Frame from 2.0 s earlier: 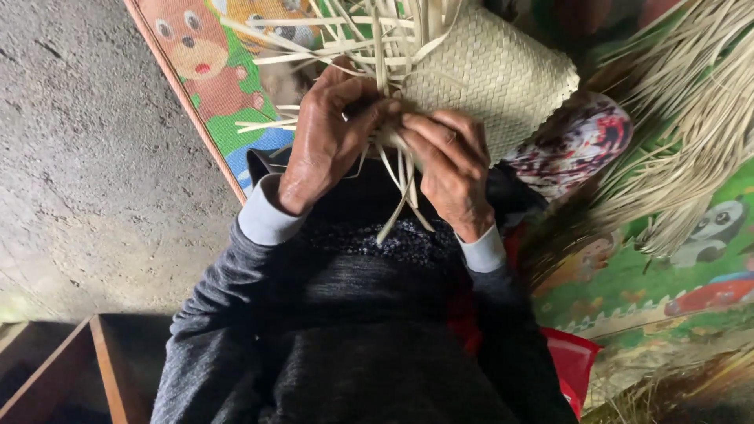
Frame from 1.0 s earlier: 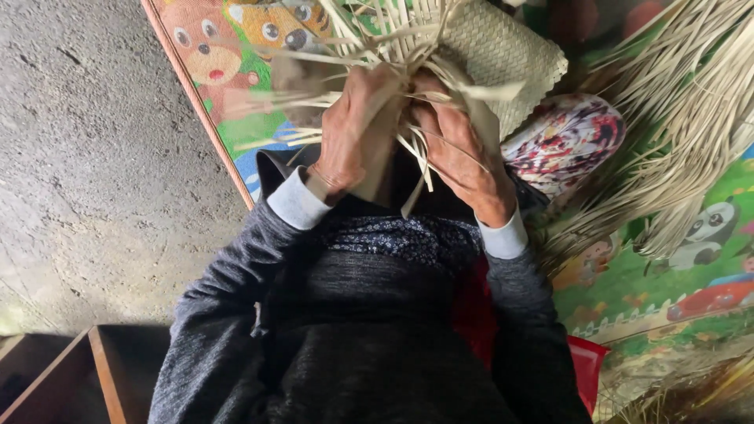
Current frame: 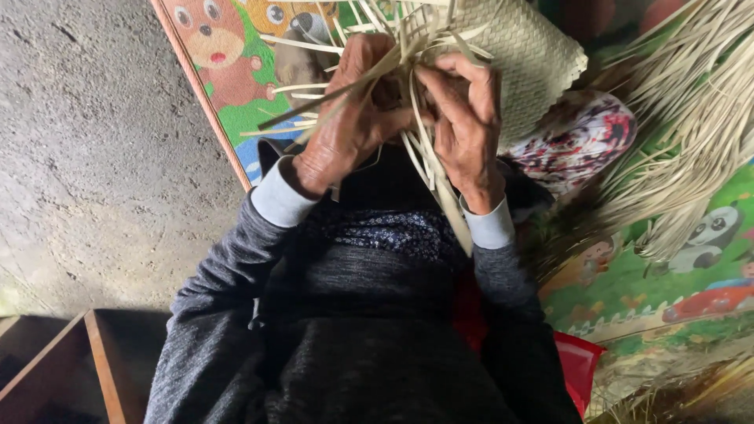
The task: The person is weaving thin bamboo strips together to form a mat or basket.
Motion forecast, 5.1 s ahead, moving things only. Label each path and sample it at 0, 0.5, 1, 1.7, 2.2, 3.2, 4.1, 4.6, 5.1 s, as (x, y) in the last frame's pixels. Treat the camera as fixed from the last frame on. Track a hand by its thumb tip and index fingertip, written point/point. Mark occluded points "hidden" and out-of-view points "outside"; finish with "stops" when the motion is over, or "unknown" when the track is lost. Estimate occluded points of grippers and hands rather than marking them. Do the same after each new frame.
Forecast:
partly woven bamboo strip basket: (497, 53) (500, 51) (499, 49) (500, 53) (501, 53) (497, 57) (471, 71) (460, 67) (465, 70)
left hand: (434, 118)/(405, 52) (388, 111)/(395, 50) (393, 87)/(395, 77) (404, 82)/(407, 79) (397, 87)/(401, 84) (404, 91)/(401, 73) (377, 104)/(370, 111) (387, 103)/(376, 99) (387, 104)/(385, 86)
right hand: (441, 94)/(417, 67) (423, 80)/(411, 64) (410, 91)/(407, 66) (412, 88)/(412, 65) (398, 82)/(405, 80) (424, 59)/(426, 52) (379, 100)/(389, 92) (403, 103)/(390, 77) (397, 107)/(390, 71)

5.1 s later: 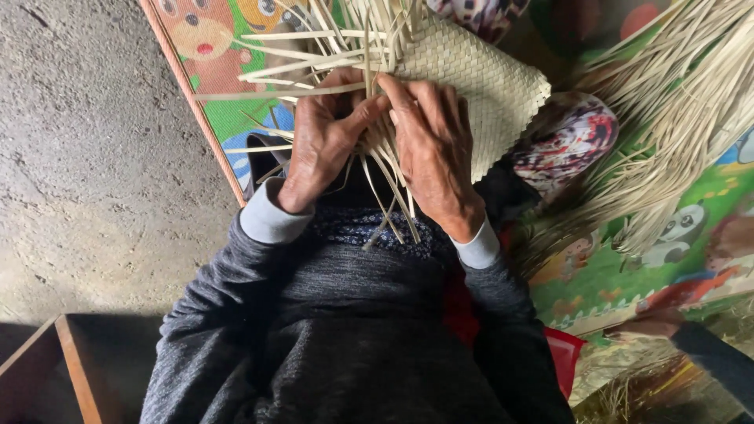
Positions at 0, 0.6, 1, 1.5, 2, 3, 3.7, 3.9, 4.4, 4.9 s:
partly woven bamboo strip basket: (459, 71) (465, 76) (465, 70) (466, 65) (468, 59) (464, 65) (448, 78) (467, 71) (455, 67) (479, 74)
left hand: (381, 105)/(379, 86) (379, 98)/(356, 78) (383, 105)/(360, 85) (345, 97)/(375, 94) (365, 103)/(377, 93) (372, 104)/(374, 111) (384, 109)/(385, 96) (384, 105)/(391, 97) (388, 113)/(399, 90) (386, 111)/(398, 104)
right hand: (391, 107)/(385, 72) (383, 135)/(401, 133) (425, 94)/(412, 82) (393, 96)/(380, 82) (388, 106)/(377, 90) (382, 116)/(379, 106) (409, 89)/(420, 78) (400, 114)/(417, 51) (418, 100)/(412, 83) (399, 99)/(394, 67)

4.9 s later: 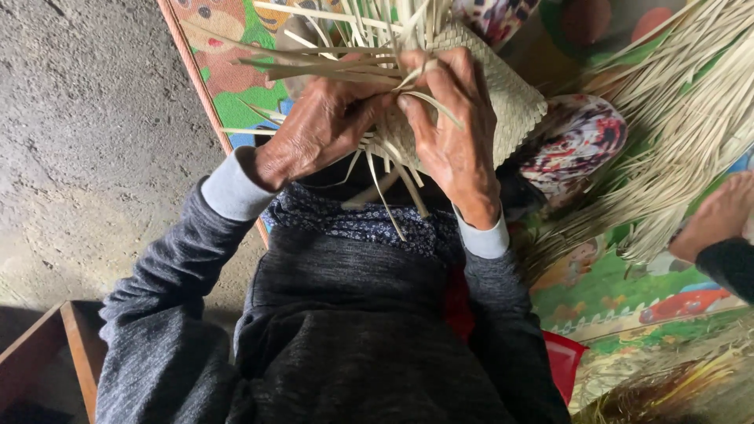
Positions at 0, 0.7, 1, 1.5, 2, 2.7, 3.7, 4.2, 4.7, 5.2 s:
partly woven bamboo strip basket: (485, 71) (468, 74) (467, 70) (472, 64) (469, 65) (471, 61) (468, 63) (465, 52) (476, 65) (464, 65)
left hand: (391, 106)/(403, 99) (387, 86)/(380, 102) (395, 102)/(394, 100) (385, 103)/(391, 97) (391, 99)/(393, 100) (354, 64)/(378, 90) (367, 100)/(380, 96) (375, 99)/(381, 101) (378, 96)/(391, 85) (372, 89)/(381, 102)
right hand: (404, 93)/(401, 61) (392, 116)/(396, 105) (418, 110)/(411, 84) (409, 94)/(407, 93) (402, 99)/(394, 84) (395, 94)/(385, 79) (392, 110)/(390, 77) (413, 94)/(409, 82) (385, 96)/(385, 84) (405, 111)/(387, 100)

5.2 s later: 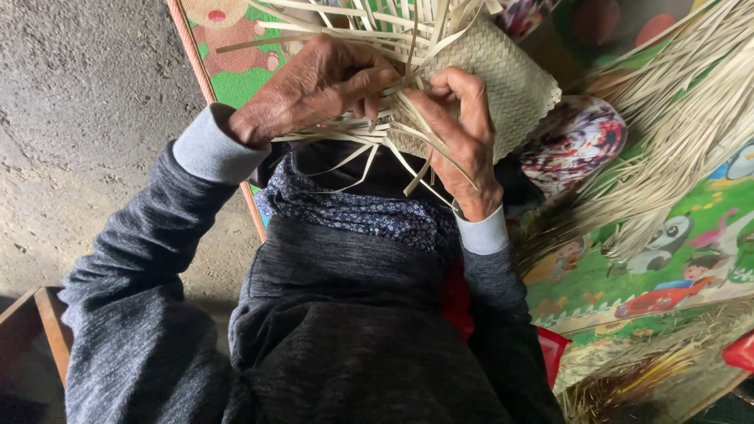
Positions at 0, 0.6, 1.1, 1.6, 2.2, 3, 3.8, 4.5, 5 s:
left hand: (388, 82)/(395, 96) (404, 86)/(395, 92) (382, 63)/(394, 77) (383, 102)/(391, 95) (380, 107)/(392, 102) (387, 90)/(393, 98) (399, 104)/(405, 92) (383, 103)/(402, 91) (392, 57)/(397, 97)
right hand: (415, 105)/(401, 93) (394, 122)/(387, 115) (393, 127)/(385, 116) (406, 119)/(391, 111) (397, 102)/(405, 91) (396, 107)/(394, 101) (411, 102)/(423, 80) (420, 92)/(422, 82) (417, 87)/(420, 79)

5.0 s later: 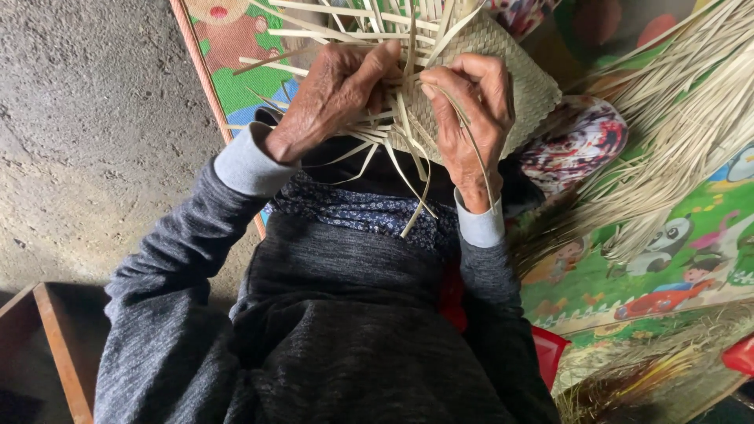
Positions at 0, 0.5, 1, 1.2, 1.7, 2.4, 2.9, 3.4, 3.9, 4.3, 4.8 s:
partly woven bamboo strip basket: (483, 49) (498, 54) (501, 59) (489, 53) (483, 64) (482, 71) (476, 74) (482, 70) stops
left hand: (395, 53)/(399, 94) (410, 95)/(414, 88) (411, 86)/(418, 70) (412, 83)/(414, 68) (412, 82)/(411, 66) (417, 132)/(384, 70) (423, 88)/(408, 83) (417, 95)/(413, 65) (419, 92)/(414, 88) (418, 87)/(404, 77) (410, 90)/(396, 74)
right hand: (420, 84)/(423, 75) (417, 70)/(422, 64) (422, 74)/(433, 51) (432, 84)/(435, 75) (415, 101)/(417, 92) (408, 110)/(405, 106) (428, 117)/(416, 126) (422, 95)/(431, 58) (416, 89)/(414, 62) (411, 93)/(422, 82) (415, 95)/(415, 68)

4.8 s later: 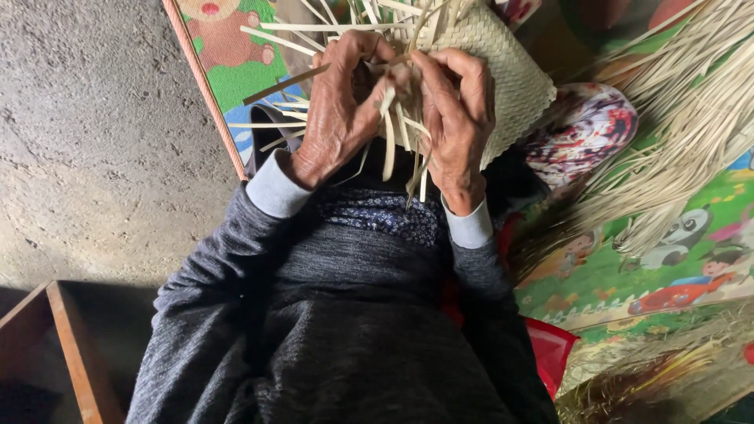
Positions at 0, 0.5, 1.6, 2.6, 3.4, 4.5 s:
left hand: (404, 78)/(390, 60) (375, 59)/(384, 48) (373, 69)/(368, 63) (381, 84)/(395, 77) (395, 91)/(388, 65) (395, 78)/(394, 83)
right hand: (413, 82)/(411, 54) (411, 77)/(403, 49) (404, 94)/(417, 59) (399, 86)/(405, 60) (404, 71)/(414, 67) (424, 95)/(408, 85)

